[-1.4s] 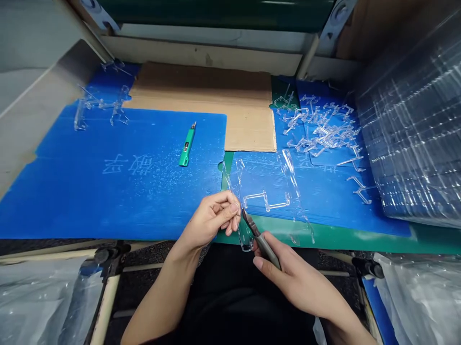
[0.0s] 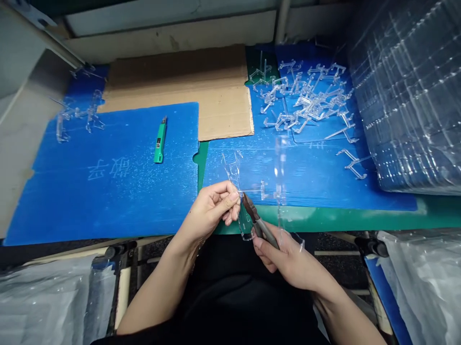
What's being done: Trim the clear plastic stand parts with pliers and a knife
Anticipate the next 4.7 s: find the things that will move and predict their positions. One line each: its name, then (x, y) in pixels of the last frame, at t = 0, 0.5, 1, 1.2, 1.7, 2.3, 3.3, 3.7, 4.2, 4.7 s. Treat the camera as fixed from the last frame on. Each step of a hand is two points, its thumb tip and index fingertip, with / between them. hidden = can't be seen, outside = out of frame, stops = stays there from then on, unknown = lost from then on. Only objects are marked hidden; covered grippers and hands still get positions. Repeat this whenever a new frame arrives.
gray-handled cutting pliers: (258, 220) (274, 229) (269, 240) (267, 241) (246, 246) (247, 243) (264, 243) (258, 258) (256, 257) (254, 258)
clear plastic stand part: (238, 195) (264, 202) (245, 229) (227, 232) (191, 248) (197, 245) (219, 220) (221, 220) stops
clear plastic stand part: (281, 190) (317, 210) stops
clear zigzag plastic runner: (261, 192) (295, 212) stops
left hand: (241, 192)/(235, 205) (253, 203)/(249, 215) (234, 215)/(238, 229) (220, 223)/(225, 234) (202, 227)/(208, 244) (208, 226)/(211, 244) (221, 225)/(221, 236) (222, 228)/(220, 241) (223, 228)/(221, 241) (224, 225)/(222, 236)
right hand: (250, 237)/(254, 246) (271, 243)/(270, 243) (273, 244)/(266, 217) (268, 246)/(262, 211) (259, 245)/(251, 210) (258, 244)/(252, 209) (258, 261)/(252, 220) (259, 282)/(251, 233) (258, 287)/(251, 235) (255, 283)/(248, 232)

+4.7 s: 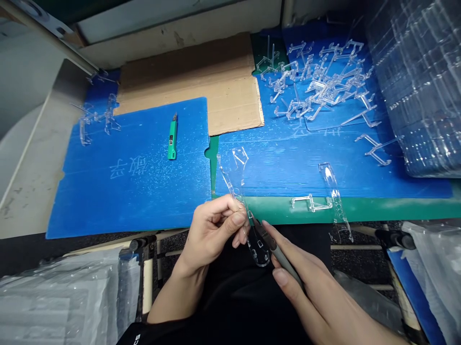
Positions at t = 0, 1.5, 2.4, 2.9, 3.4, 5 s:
gray-handled cutting pliers: (272, 247) (300, 233) outside (314, 242) (304, 241) (327, 145)
clear plastic stand part: (243, 207) (250, 196) (250, 157) stops
clear plastic stand part: (336, 200) (336, 200) (366, 181) (284, 187) (276, 192) (267, 177)
clear zigzag plastic runner: (310, 203) (310, 203) (314, 177) (329, 202) (319, 207) hidden
left hand: (242, 214)/(240, 225) (255, 195)/(247, 208) (347, 197)/(347, 181) (309, 208)/(295, 226) (295, 210)/(283, 226) (281, 179)/(270, 194)
right hand: (275, 272)/(265, 222) (285, 251)/(278, 227) (415, 297)/(401, 273) (309, 260)/(295, 243) (298, 263)/(284, 231) (319, 152)/(318, 144)

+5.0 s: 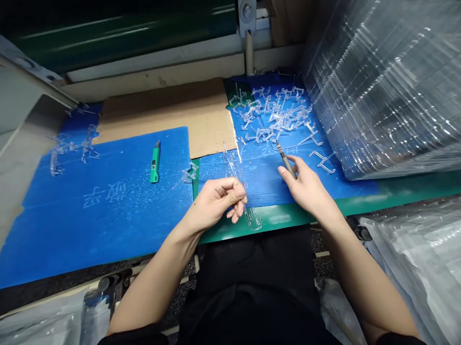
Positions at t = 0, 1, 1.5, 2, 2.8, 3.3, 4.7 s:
green utility knife: (156, 163) (156, 163) (156, 175) (189, 216) (227, 229) (229, 215) (231, 215)
clear plastic stand part: (241, 190) (117, 265) (102, 253) (123, 252) (165, 239) (186, 246) (180, 234)
left hand: (247, 190)/(242, 204) (96, 277)/(121, 269) (91, 263)/(120, 251) (134, 256)/(145, 246) (179, 244)/(187, 234) (167, 244)/(192, 252) (172, 231)/(184, 221)
right hand: (279, 167)/(281, 161) (170, 178)/(175, 182) (131, 165)/(146, 155) (166, 225)/(167, 218) (222, 233)/(206, 221) (226, 225)/(210, 210) (224, 222)/(218, 216)

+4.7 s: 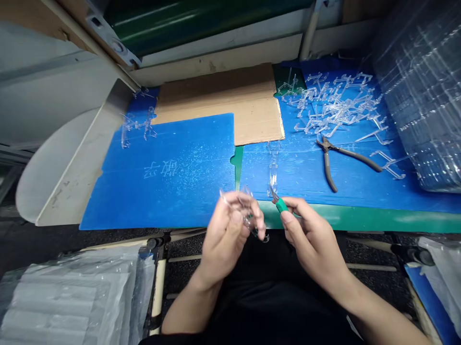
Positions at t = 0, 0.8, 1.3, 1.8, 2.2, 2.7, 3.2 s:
green utility knife: (282, 206) (331, 221) (309, 225) (303, 240) (306, 239) (328, 224) (337, 247)
clear plastic stand part: (245, 216) (268, 191) (242, 207) (237, 210) (241, 212) (265, 231) (284, 249)
left hand: (240, 211)/(249, 203) (271, 208)/(271, 179) (269, 224)/(264, 217) (268, 228)/(260, 221) (268, 231)/(260, 226) (270, 241)/(274, 233) (286, 260)/(285, 249)
right hand: (281, 212)/(272, 205) (292, 212)/(295, 215) (314, 233)/(300, 221) (310, 249)/(295, 231) (312, 249)/(297, 230) (309, 227)/(305, 215) (288, 259)/(294, 252)

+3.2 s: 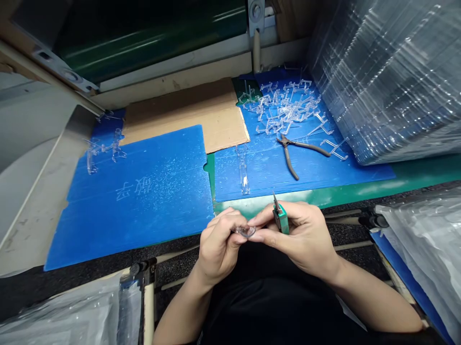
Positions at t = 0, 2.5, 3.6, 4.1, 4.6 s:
green utility knife: (281, 218) (402, 206) (285, 208) (291, 195) (292, 200)
clear plastic stand part: (243, 171) (246, 156) (234, 201) (240, 206) (253, 215)
left hand: (246, 238)/(249, 232) (250, 163)/(244, 161) (245, 204)/(249, 200) (250, 211)/(255, 210) (246, 214)/(262, 220)
right hand: (243, 236)/(247, 229) (390, 209)/(380, 205) (289, 216)/(278, 198) (295, 201)/(285, 187) (293, 209)/(279, 187)

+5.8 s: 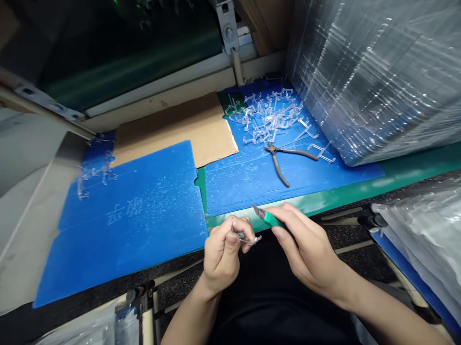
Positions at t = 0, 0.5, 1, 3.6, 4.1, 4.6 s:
gray-handled cutting pliers: (282, 158) (282, 158) (282, 158) (278, 157) (290, 170) (253, 223)
green utility knife: (271, 219) (264, 241) (263, 236) (196, 162) stops
clear plastic molding with two stand parts on a runner: hidden hidden hidden outside (175, 74) (227, 171)
left hand: (232, 233)/(252, 242) (237, 238)/(255, 251) (234, 236)/(251, 249) (83, 120)/(99, 125) unknown
right hand: (275, 225)/(260, 216) (274, 246)/(254, 229) (267, 241)/(251, 230) (282, 172)/(290, 152) (294, 182)/(287, 177) (248, 236)/(253, 239)

